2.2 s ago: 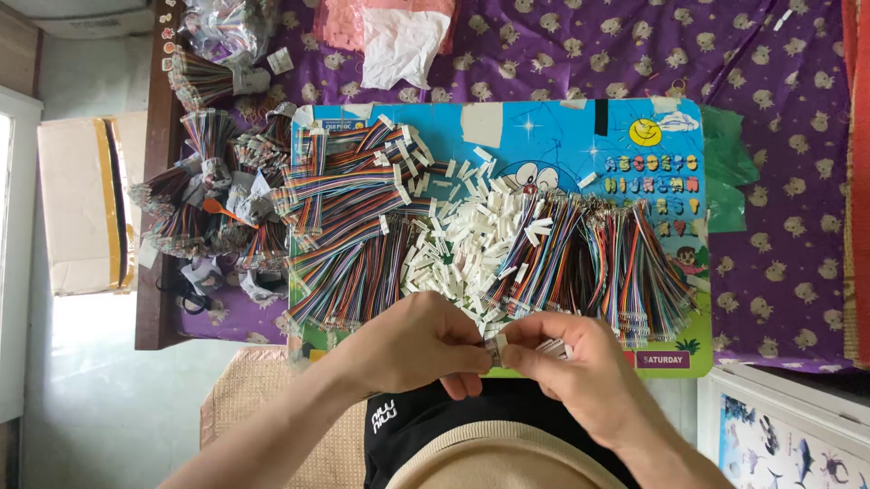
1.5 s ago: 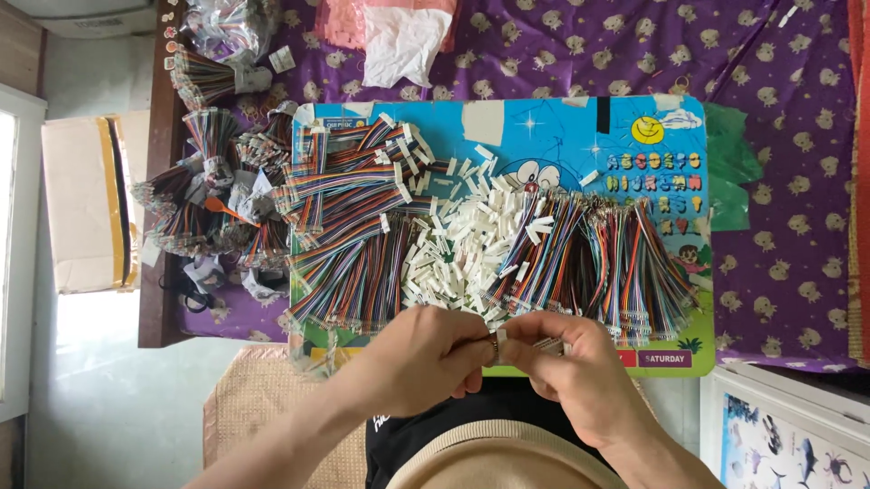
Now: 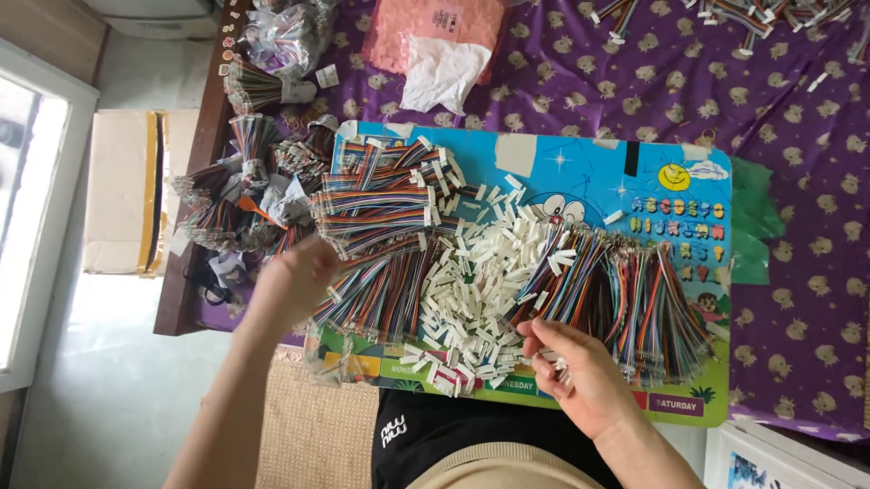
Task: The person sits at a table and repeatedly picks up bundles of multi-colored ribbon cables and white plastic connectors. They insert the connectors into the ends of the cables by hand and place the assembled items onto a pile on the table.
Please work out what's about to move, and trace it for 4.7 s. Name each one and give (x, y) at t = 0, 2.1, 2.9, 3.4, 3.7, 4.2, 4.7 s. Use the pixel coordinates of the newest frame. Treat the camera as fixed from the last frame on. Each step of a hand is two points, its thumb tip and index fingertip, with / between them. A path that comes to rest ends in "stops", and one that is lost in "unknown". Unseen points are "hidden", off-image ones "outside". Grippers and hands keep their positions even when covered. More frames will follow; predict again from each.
bunch of assembled ribbon cables: (386, 196) (404, 93) (399, 38) (404, 94) stops
multi-colored ribbon cable: hidden (388, 232) (388, 232) (407, 232) (446, 248) (462, 261) (459, 268)
left hand: (330, 261)/(334, 272) (377, 137)/(364, 120) (381, 80)/(375, 71) (414, 214)/(410, 226) (441, 245)/(434, 255) (473, 291)/(494, 285) (482, 277)/(479, 288)

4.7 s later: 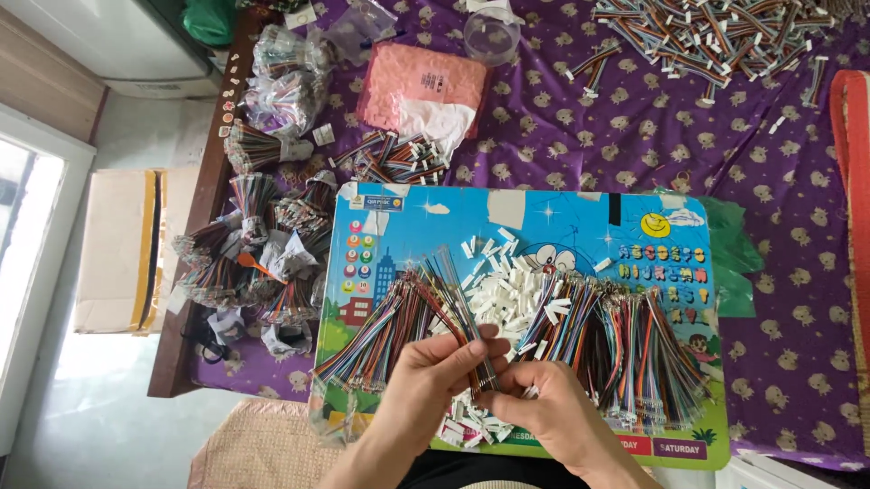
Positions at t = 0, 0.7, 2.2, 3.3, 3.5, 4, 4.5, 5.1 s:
multi-colored ribbon cable: (459, 323) (496, 417) (470, 417) (452, 436) (448, 436) (441, 435) (431, 435) (432, 433)
white plastic connector: hidden hidden (542, 372) (530, 401) (529, 403) (530, 410) stops
left hand: (485, 347)/(484, 358) (536, 398)/(538, 405) (520, 379)/(526, 389) (519, 421)/(518, 433) (517, 425)/(520, 431) (517, 425)/(516, 435) (509, 429)/(503, 439) (510, 429)/(507, 440)
right hand: (477, 399)/(479, 407) (524, 350)/(500, 362) (563, 361)/(523, 336) (543, 404)/(534, 393) (545, 408)/(535, 395) (543, 414)/(530, 401) (533, 414)/(524, 405) (536, 417)/(531, 405)

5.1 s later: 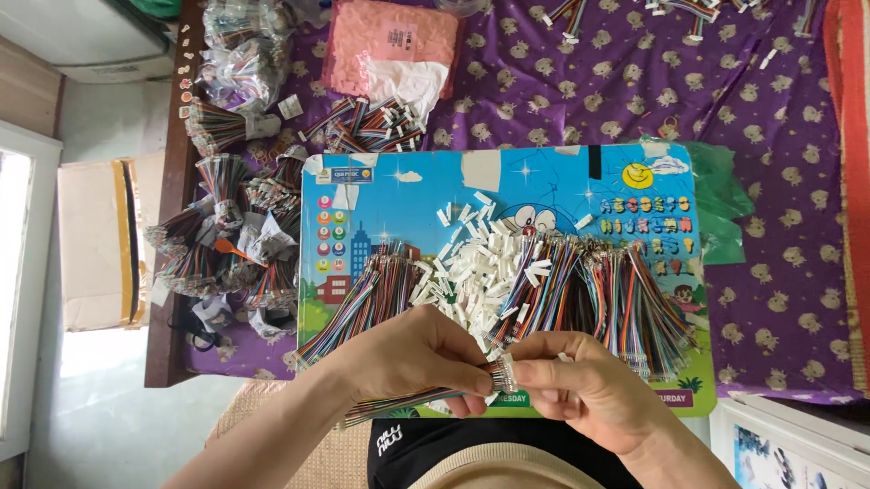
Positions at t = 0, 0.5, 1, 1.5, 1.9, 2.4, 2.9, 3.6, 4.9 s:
multi-colored ribbon cable: (419, 397) (422, 400) (448, 415) (447, 449) (405, 459) (348, 471) (378, 417) (326, 258) (326, 258)
white plastic connector: (508, 369) (511, 376) (531, 385) (521, 400) (492, 408) (439, 451) (451, 393) (369, 229) (369, 229)
left hand: (490, 386)/(488, 398) (493, 395)/(493, 403) (512, 400)/(512, 412) (509, 422)/(502, 435) (477, 419)/(470, 440) (427, 440)/(410, 479) (438, 393)/(419, 399) (341, 303)/(333, 303) (447, 388)/(442, 407)
right hand: (519, 372)/(514, 361) (522, 378)/(518, 367) (538, 384)/(533, 373) (522, 397)/(512, 387) (488, 399)/(485, 394) (443, 437)/(442, 428) (460, 381)/(456, 374) (533, 337)/(514, 332) (452, 406)/(467, 429)

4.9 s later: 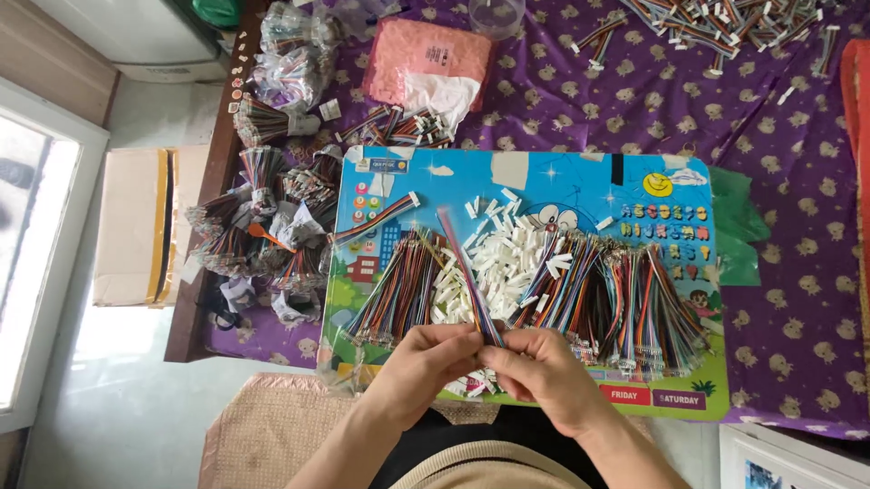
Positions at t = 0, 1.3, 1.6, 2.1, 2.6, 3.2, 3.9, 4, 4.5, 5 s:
multi-colored ribbon cable: (469, 278) (478, 389) (474, 390) (475, 390) (471, 395) (465, 389) (436, 386) (436, 393) (441, 398) (432, 402)
white plastic connector: hidden hidden hidden hidden hidden hidden (511, 333) (510, 332) (502, 346) (508, 365)
left hand: (480, 340)/(476, 357) (516, 360)/(521, 370) (513, 362)/(521, 367) (513, 363)/(515, 375) (514, 360)/(520, 373) (510, 358)/(514, 370) (483, 347)/(494, 356) (489, 365)/(495, 372) (492, 374)/(493, 392) (491, 387)/(491, 401)
right hand: (484, 359)/(496, 381) (523, 318)/(514, 338) (530, 320)/(559, 392) (525, 322)/(515, 349) (517, 316)/(529, 361) (521, 314)/(546, 380) (516, 332)/(500, 310) (513, 335)/(499, 320) (506, 354)/(496, 338) (521, 370)/(512, 360)

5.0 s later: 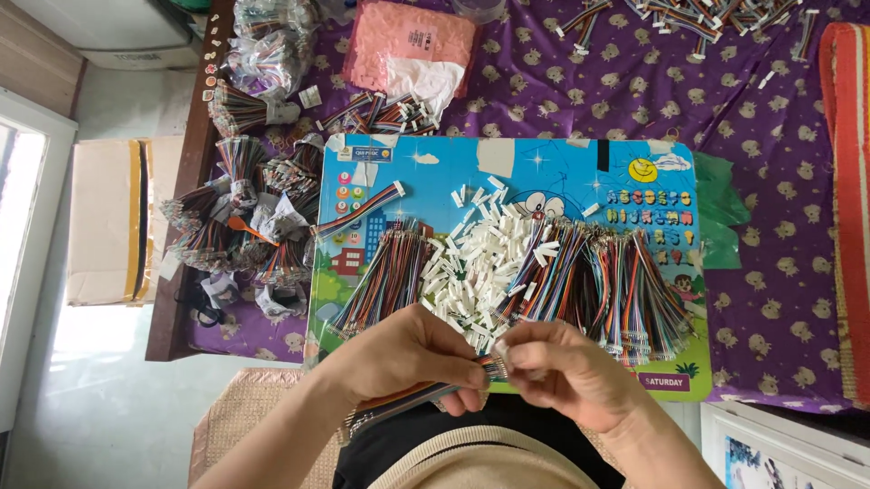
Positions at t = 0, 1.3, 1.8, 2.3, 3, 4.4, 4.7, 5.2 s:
multi-colored ribbon cable: (424, 395) (417, 383) (422, 389) (419, 403) (428, 398) (439, 370) (391, 257) (367, 209)
white plastic connector: (500, 355) (503, 362) (508, 358) (505, 367) (510, 371) (501, 353) (453, 267) (404, 180)
left hand: (484, 379)/(483, 393) (486, 378)/(477, 390) (489, 374)/(482, 385) (489, 377)/(483, 389) (491, 388)/(485, 396) (486, 356)/(463, 379) (425, 261)/(422, 261) (365, 284)/(355, 298)
right hand: (513, 359)/(504, 350) (514, 366)/(505, 352) (511, 364)/(505, 351) (501, 364)/(500, 360) (508, 375)/(504, 364) (495, 361)/(492, 355) (512, 322)/(506, 317) (538, 314)/(523, 321)

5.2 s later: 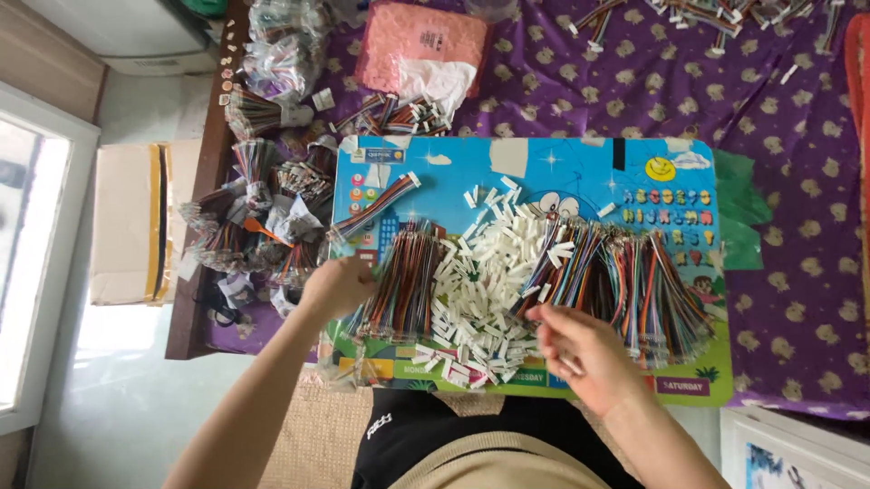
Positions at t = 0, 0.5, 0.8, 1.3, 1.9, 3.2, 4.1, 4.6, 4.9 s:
multi-colored ribbon cable: hidden (438, 297) (476, 264) (479, 266) (470, 281) (458, 378) (442, 388) (426, 386) (422, 387)
left hand: (373, 282)/(364, 296) (453, 267)/(436, 287) (490, 340)/(501, 342) (507, 337)/(516, 329) (480, 278)/(504, 282) (520, 338)/(516, 349) (503, 371)/(509, 380) (496, 381)/(494, 398) (494, 380)/(489, 397)
right hand: (547, 312)/(531, 320) (442, 348)/(466, 379) (487, 350)/(480, 356) (490, 354)/(475, 349) (497, 367)/(494, 381) (517, 313)/(502, 309) (513, 366)/(498, 342) (526, 366)/(513, 354) (525, 369)/(519, 360)

